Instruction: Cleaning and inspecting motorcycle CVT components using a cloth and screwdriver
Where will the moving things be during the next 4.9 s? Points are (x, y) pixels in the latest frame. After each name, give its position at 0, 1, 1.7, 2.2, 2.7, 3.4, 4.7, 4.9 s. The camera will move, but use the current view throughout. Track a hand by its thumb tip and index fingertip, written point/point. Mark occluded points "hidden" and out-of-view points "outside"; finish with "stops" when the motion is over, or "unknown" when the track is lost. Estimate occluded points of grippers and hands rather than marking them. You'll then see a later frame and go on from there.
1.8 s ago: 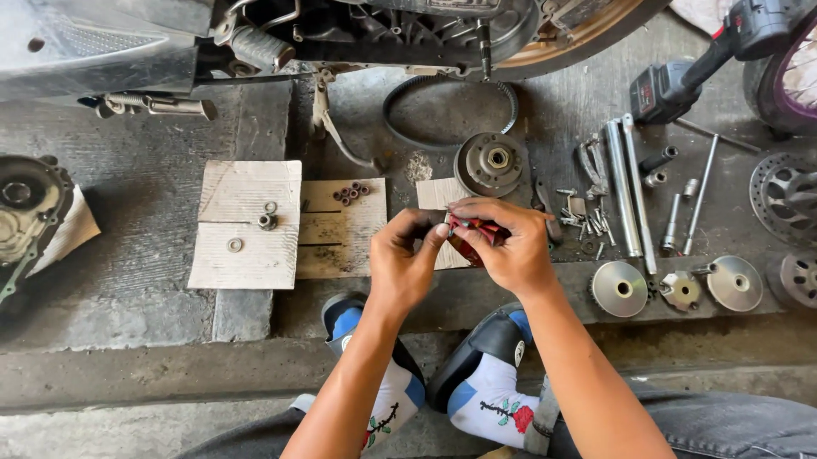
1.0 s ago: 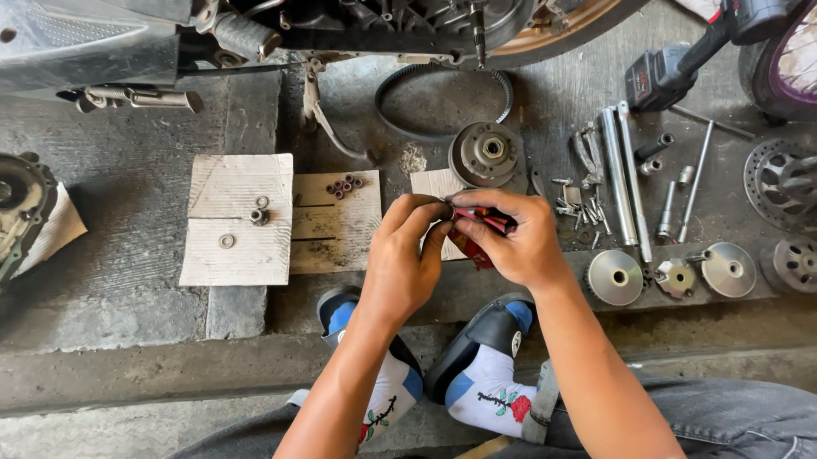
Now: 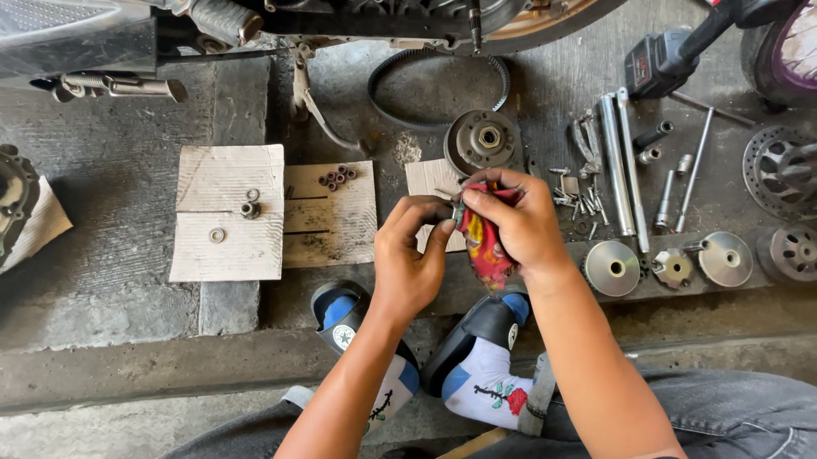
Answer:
red patterned cloth: hidden hidden (465, 231) (445, 224) stops
metal hex nut: (456, 213) (454, 216) (408, 220) (406, 211) (416, 210) (423, 212) (426, 222) (429, 223)
small wooden-handled brush: (528, 193) (528, 193) (528, 193) (486, 183) (475, 185) (480, 197) (485, 211) (483, 208)
left hand: (448, 220)/(450, 217) (459, 228)/(429, 206) (416, 227)/(405, 218) (404, 219)/(406, 204) (413, 222)/(412, 205) (426, 223)/(426, 209) (431, 230)/(434, 214) (431, 231)/(436, 215)
right hand: (457, 203)/(459, 190) (460, 228)/(474, 196) (445, 218)/(453, 210) (503, 203)/(507, 196) (514, 206)/(515, 206) (526, 209)/(531, 220) (516, 232)/(518, 241) (519, 217)/(522, 230)

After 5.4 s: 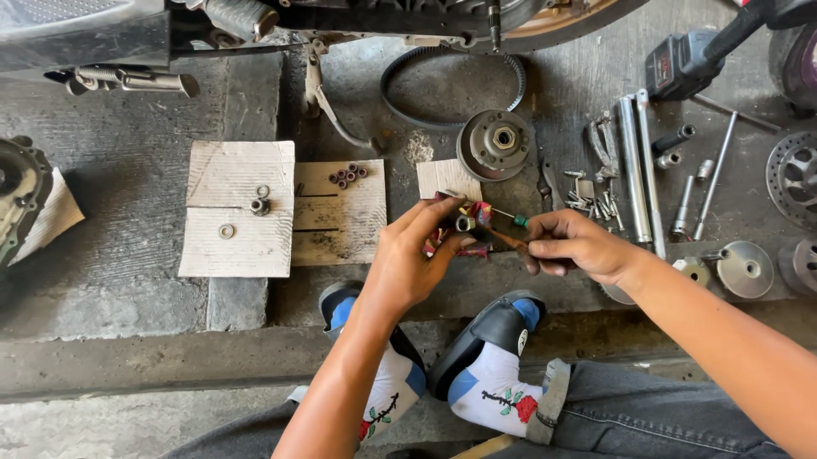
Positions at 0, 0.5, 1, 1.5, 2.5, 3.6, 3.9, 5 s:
metal hex nut: (465, 223) (445, 219) (453, 223) (454, 223) (474, 235) (449, 225) (423, 218) (367, 222)
small wooden-handled brush: (514, 242) (505, 221) (508, 238) (512, 222) (533, 240) (504, 221) (563, 166) (541, 194)
left hand: (471, 239)/(465, 205) (448, 227)/(444, 216) (458, 234)/(452, 214) (456, 236)/(456, 219) (476, 248)/(473, 228) (436, 210)/(443, 227) (408, 204)/(427, 226) (365, 213)/(350, 202)
right hand: (530, 247)/(529, 252) (540, 214)/(546, 229) (535, 248)/(537, 259) (552, 218)/(553, 223) (549, 227)/(555, 254) (537, 212)/(541, 218) (580, 175)/(591, 170) (561, 204)/(566, 188)

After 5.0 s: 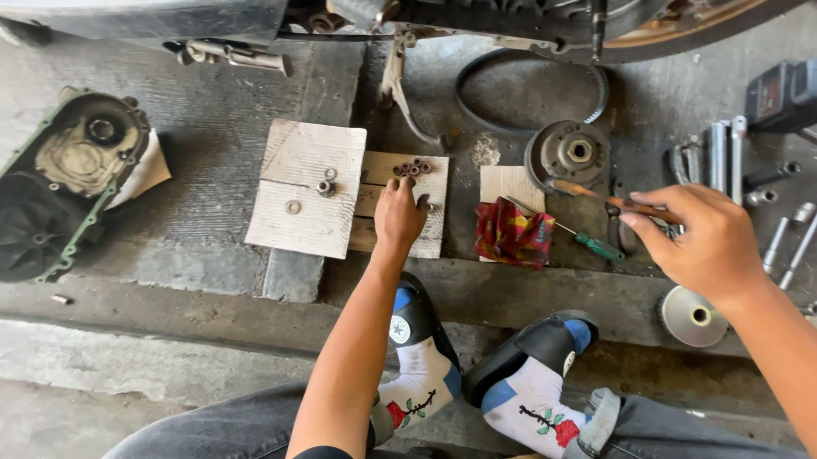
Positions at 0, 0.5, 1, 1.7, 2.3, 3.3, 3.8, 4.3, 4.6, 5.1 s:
small wooden-handled brush: (615, 201) (623, 199) (617, 200) (565, 195) (546, 199) (560, 226) (557, 217) (562, 224) (559, 219) (568, 226)
metal hex nut: (324, 187) (318, 185) (330, 179) (503, 180) (494, 169) (516, 196) (514, 206) (526, 213) (514, 210) (528, 206)
left hand: (420, 199)/(407, 187) (326, 188)/(314, 175) (339, 170)/(330, 163) (485, 180)/(486, 156) (491, 197)/(491, 175) (490, 211)/(497, 194) (489, 212)/(492, 204) stops
right hand: (635, 216)/(644, 199) (638, 215)/(649, 196) (626, 212)/(633, 192) (594, 208)/(582, 199) (569, 216)/(561, 222) (573, 232)/(556, 238) (570, 225)/(571, 228) (572, 236)/(570, 237) (571, 226)/(574, 232) (573, 234)/(566, 237)

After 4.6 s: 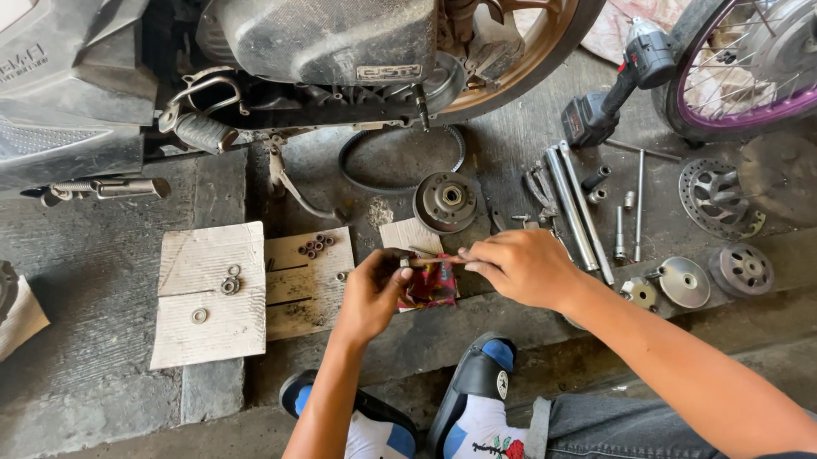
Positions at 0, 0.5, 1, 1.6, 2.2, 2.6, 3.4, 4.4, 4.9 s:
red patterned cloth: (429, 282) (429, 282) (429, 282) (429, 282) (429, 282) (429, 282) (429, 282) (412, 276) (388, 248)
small wooden-handled brush: (453, 259) (465, 259) (497, 251) (523, 233) (436, 266) (363, 256) (226, 301) (242, 290) (242, 290)
metal hex nut: (405, 263) (407, 261) (418, 269) (459, 242) (405, 264) (383, 256) (347, 242) hidden hidden
left hand: (409, 274)/(410, 261) (405, 271)/(406, 267) (421, 282)/(421, 257) (460, 261)/(455, 230) (403, 272)/(402, 274) (347, 251)/(350, 280) (348, 246)/(345, 242) (393, 263)/(391, 274) (393, 247)/(404, 259)
right hand: (472, 261)/(477, 266) (476, 268)/(471, 272) (496, 262)/(492, 270) (540, 243)/(531, 240) (480, 268)/(480, 264) (412, 247)/(411, 251) (286, 316)/(263, 307) (431, 278)/(428, 272) (408, 263)/(410, 248)

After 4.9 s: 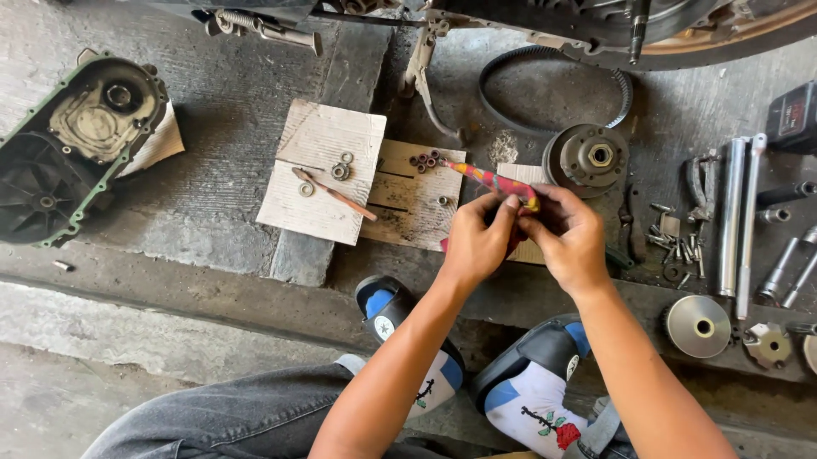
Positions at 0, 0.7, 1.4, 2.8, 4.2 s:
red patterned cloth: (506, 199) (537, 213) (548, 250) (577, 188) (540, 218)
left hand: (514, 200)/(519, 217) (558, 230)/(561, 208) (566, 235)/(562, 220) (577, 239)/(578, 219) (577, 243)/(547, 225)
right hand: (517, 222)/(526, 206) (561, 233)/(562, 202) (579, 242)/(579, 217) (581, 253)/(582, 236) (570, 252)/(578, 248)

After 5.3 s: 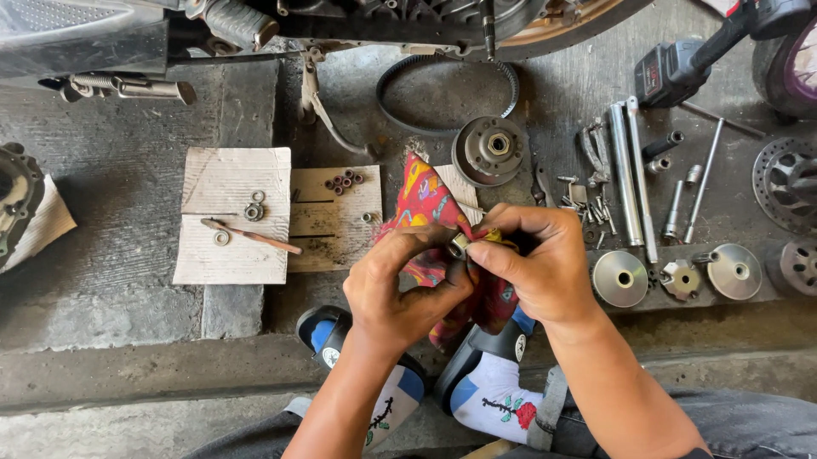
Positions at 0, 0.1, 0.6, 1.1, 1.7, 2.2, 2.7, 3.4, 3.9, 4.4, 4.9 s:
red patterned cloth: (440, 232) (445, 228) (452, 226) (420, 196) (417, 198) (437, 217) (449, 201) (448, 205) (446, 198) (450, 219) (458, 214)
metal hex nut: (460, 244) (459, 241) (464, 242) (453, 247) (456, 252) (463, 240) (469, 229) (471, 240) (468, 244) (462, 240) (467, 248)
left hand: (460, 256)/(438, 238) (463, 256)/(443, 239) (461, 256)/(425, 229) (462, 255)/(423, 267) (465, 251)/(407, 286) (467, 265)/(467, 262) (467, 251)/(463, 245) (465, 253)/(467, 257) (471, 256)/(467, 254) (466, 253)/(458, 238) (464, 263)/(427, 253)
right hand: (463, 251)/(475, 246) (464, 250)/(477, 248) (480, 247)/(485, 239) (459, 257)/(462, 246) (465, 257)/(476, 255) (508, 248)/(493, 247) (481, 253)/(489, 228) (481, 254)/(489, 239) stops

